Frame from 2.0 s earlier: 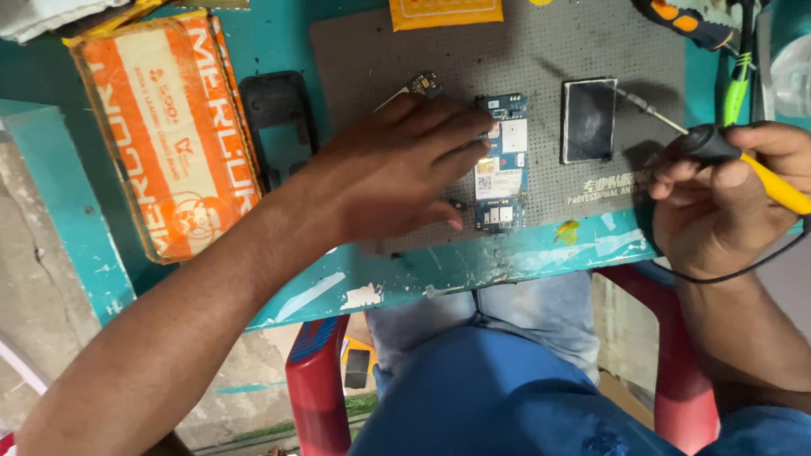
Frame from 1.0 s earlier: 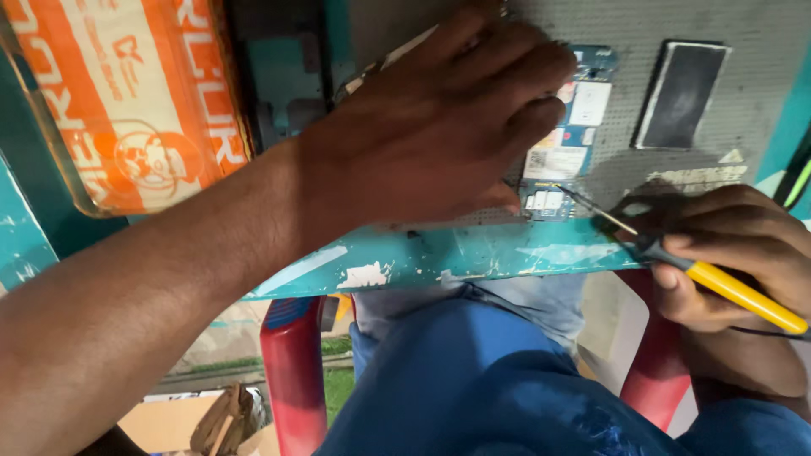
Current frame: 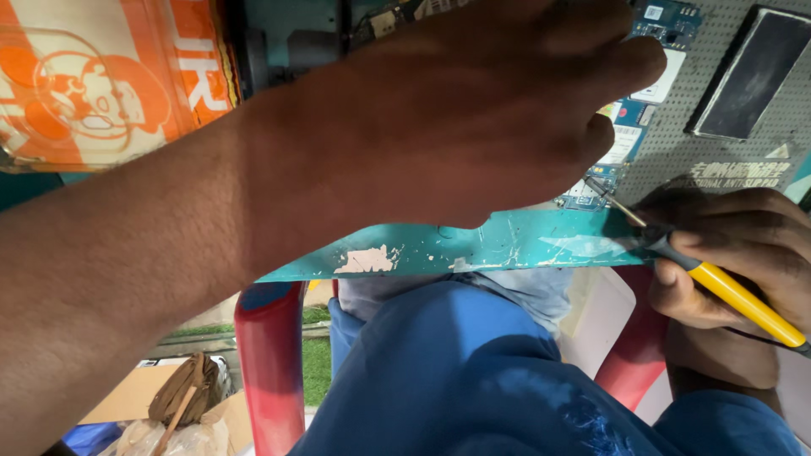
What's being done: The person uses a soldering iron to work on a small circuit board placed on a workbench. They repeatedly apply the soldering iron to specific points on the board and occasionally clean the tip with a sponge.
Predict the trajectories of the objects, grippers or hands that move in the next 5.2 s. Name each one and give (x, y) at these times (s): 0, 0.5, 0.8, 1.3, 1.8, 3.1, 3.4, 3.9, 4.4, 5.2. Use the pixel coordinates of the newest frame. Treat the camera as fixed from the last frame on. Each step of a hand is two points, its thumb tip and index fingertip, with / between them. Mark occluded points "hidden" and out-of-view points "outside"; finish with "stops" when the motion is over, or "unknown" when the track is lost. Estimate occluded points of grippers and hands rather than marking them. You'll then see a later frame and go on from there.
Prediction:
yellow-handled soldering iron: (692, 265) (692, 264) (692, 266) (690, 265) (695, 266) (719, 265) (698, 258) (702, 254) (714, 251) (721, 254)
left hand: (515, 150)/(522, 124) (516, 152)/(499, 134) (519, 151)/(502, 132) (519, 145)/(497, 126) (520, 143)/(494, 127) (502, 165)/(507, 146) (491, 169)/(502, 157) (490, 181)/(501, 161) (489, 183)/(492, 169) (505, 183)/(506, 159)
right hand: (650, 254)/(688, 231) (649, 256)/(686, 233) (648, 259)/(685, 237) (648, 253)/(686, 234) (649, 255)/(692, 235) (685, 255)/(712, 237) (652, 258)/(654, 227) (657, 250)/(665, 222) (674, 245)/(667, 205) (685, 243)/(721, 224)

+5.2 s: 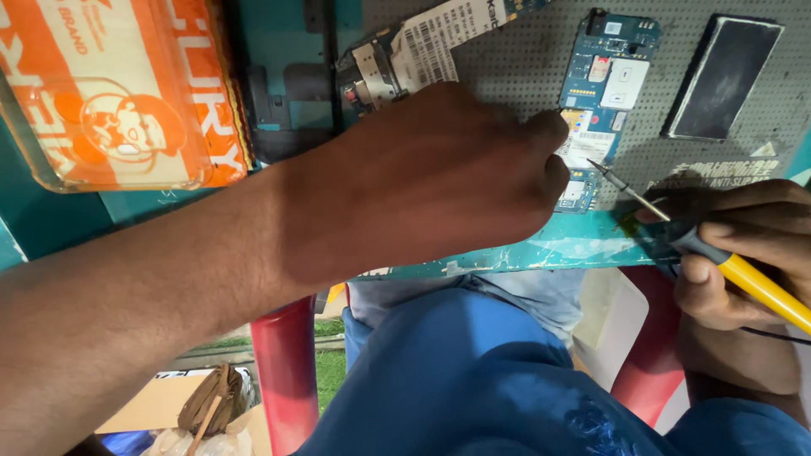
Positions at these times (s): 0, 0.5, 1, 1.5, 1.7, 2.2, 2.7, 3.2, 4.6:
yellow-handled soldering iron: (720, 257) (693, 262) (687, 264) (679, 265) (678, 263) (699, 255) (694, 248) (695, 251) (672, 253)
left hand: (496, 194)/(496, 172) (493, 192)/(483, 173) (497, 188)/(495, 160) (490, 188)/(494, 163) (490, 187)/(492, 160) (489, 190)/(496, 161) (483, 185)/(503, 166) (473, 183)/(475, 182) (462, 188)/(456, 185)
right hand: (683, 247)/(718, 227) (647, 261)/(647, 225) (644, 263)/(643, 227) (630, 253)/(652, 235) (639, 261)/(668, 244) (650, 252)/(674, 233) (649, 241)/(679, 220) (653, 244)/(683, 222) (631, 256)/(653, 226)

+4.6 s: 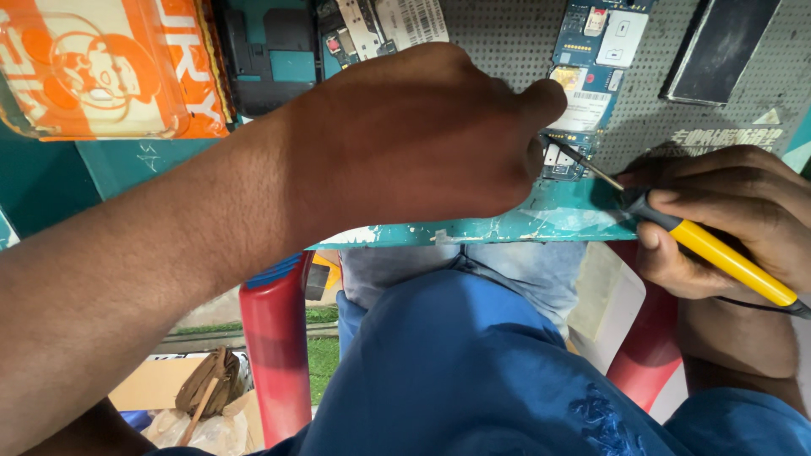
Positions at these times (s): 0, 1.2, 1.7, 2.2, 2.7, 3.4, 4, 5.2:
yellow-handled soldering iron: (673, 225) (663, 225) (661, 224) stops
left hand: (457, 151)/(451, 147) (479, 166)/(471, 150) (469, 163)/(471, 147) (473, 163)/(480, 142) (478, 165)/(484, 145) stops

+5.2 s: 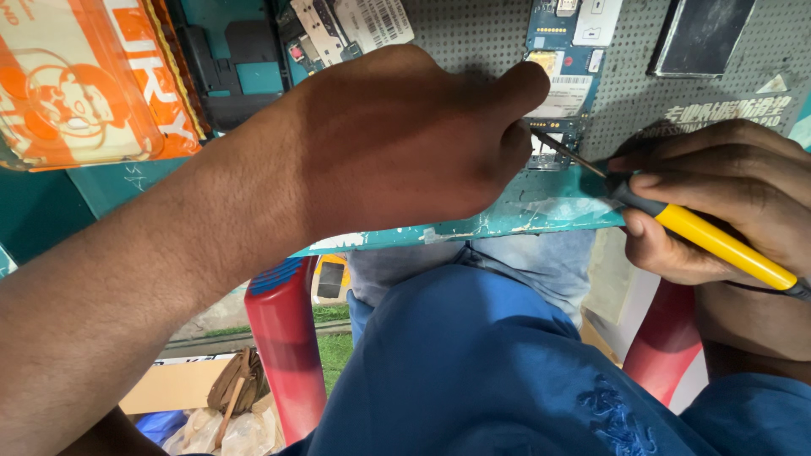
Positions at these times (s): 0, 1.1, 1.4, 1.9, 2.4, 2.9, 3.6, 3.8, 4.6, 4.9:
yellow-handled soldering iron: (660, 210) (789, 177) (798, 159) outside outside outside outside outside outside outside
left hand: (466, 161)/(467, 138) (456, 147)/(466, 131) (453, 139)/(454, 136) (460, 145)/(488, 115) (457, 147)/(482, 123) (455, 147)/(481, 132) (456, 150)/(488, 127) (455, 149)/(486, 126) (457, 151)/(492, 120) (459, 151)/(487, 125)
right hand: (627, 213)/(653, 182) (789, 217)/(751, 172) outside/(759, 166) outside (810, 46)/outside (805, 47)/outside (803, 54)/outside (800, 65)/outside (793, 71)/outside (791, 67)/outside

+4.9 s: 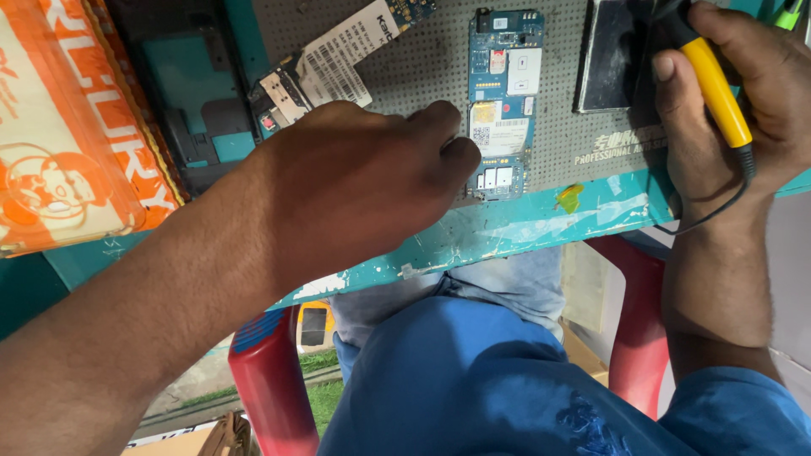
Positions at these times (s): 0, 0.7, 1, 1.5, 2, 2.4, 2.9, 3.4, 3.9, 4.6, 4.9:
yellow-handled soldering iron: (692, 43) (690, 41) (688, 41) (694, 42) (686, 40) (687, 40) (684, 40) (682, 38) (678, 35) (722, 45) (768, 70)
right hand: (673, 86)/(705, 44) (672, 90)/(704, 45) (672, 88)/(702, 39) (674, 88)/(708, 38) (667, 86)/(696, 31) (667, 88)/(698, 36) (666, 91)/(696, 42) (666, 86)/(695, 38) (662, 86)/(690, 39) (699, 82)/(729, 45) (772, 108)/(759, 74)

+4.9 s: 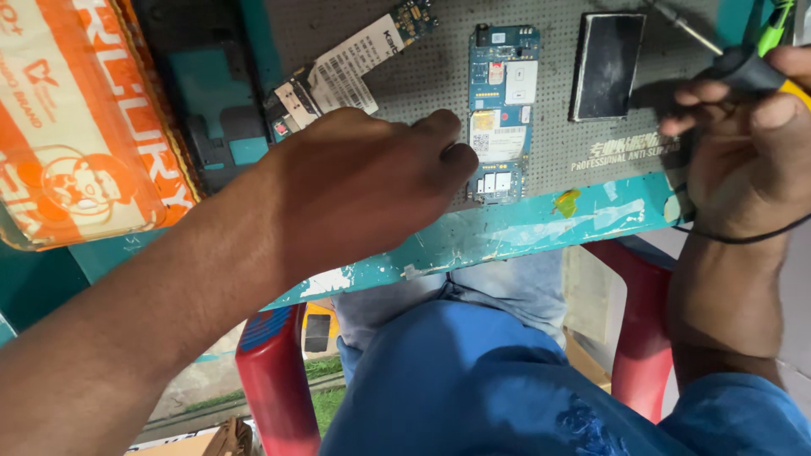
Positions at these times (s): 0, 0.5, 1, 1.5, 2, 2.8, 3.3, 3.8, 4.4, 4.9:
yellow-handled soldering iron: (776, 81) (631, 232) (627, 230) (616, 230) (622, 232) (626, 238) stops
left hand: (412, 190)/(432, 168) (423, 185)/(424, 168) (428, 169)/(420, 163) (428, 175)/(417, 176) (427, 175)/(412, 175) (422, 181)/(410, 180) (419, 180)/(407, 181) (421, 180)/(406, 182) (415, 181)/(403, 183) (414, 179)/(405, 180)
right hand: (779, 118)/(767, 85) (607, 235)/(614, 213) (594, 230)/(605, 213) (590, 228)/(606, 204) (592, 227)/(605, 212) (606, 227)/(610, 216) (608, 226)/(612, 216) (607, 236)/(609, 227) (594, 231)/(604, 218) (599, 236)/(611, 223)

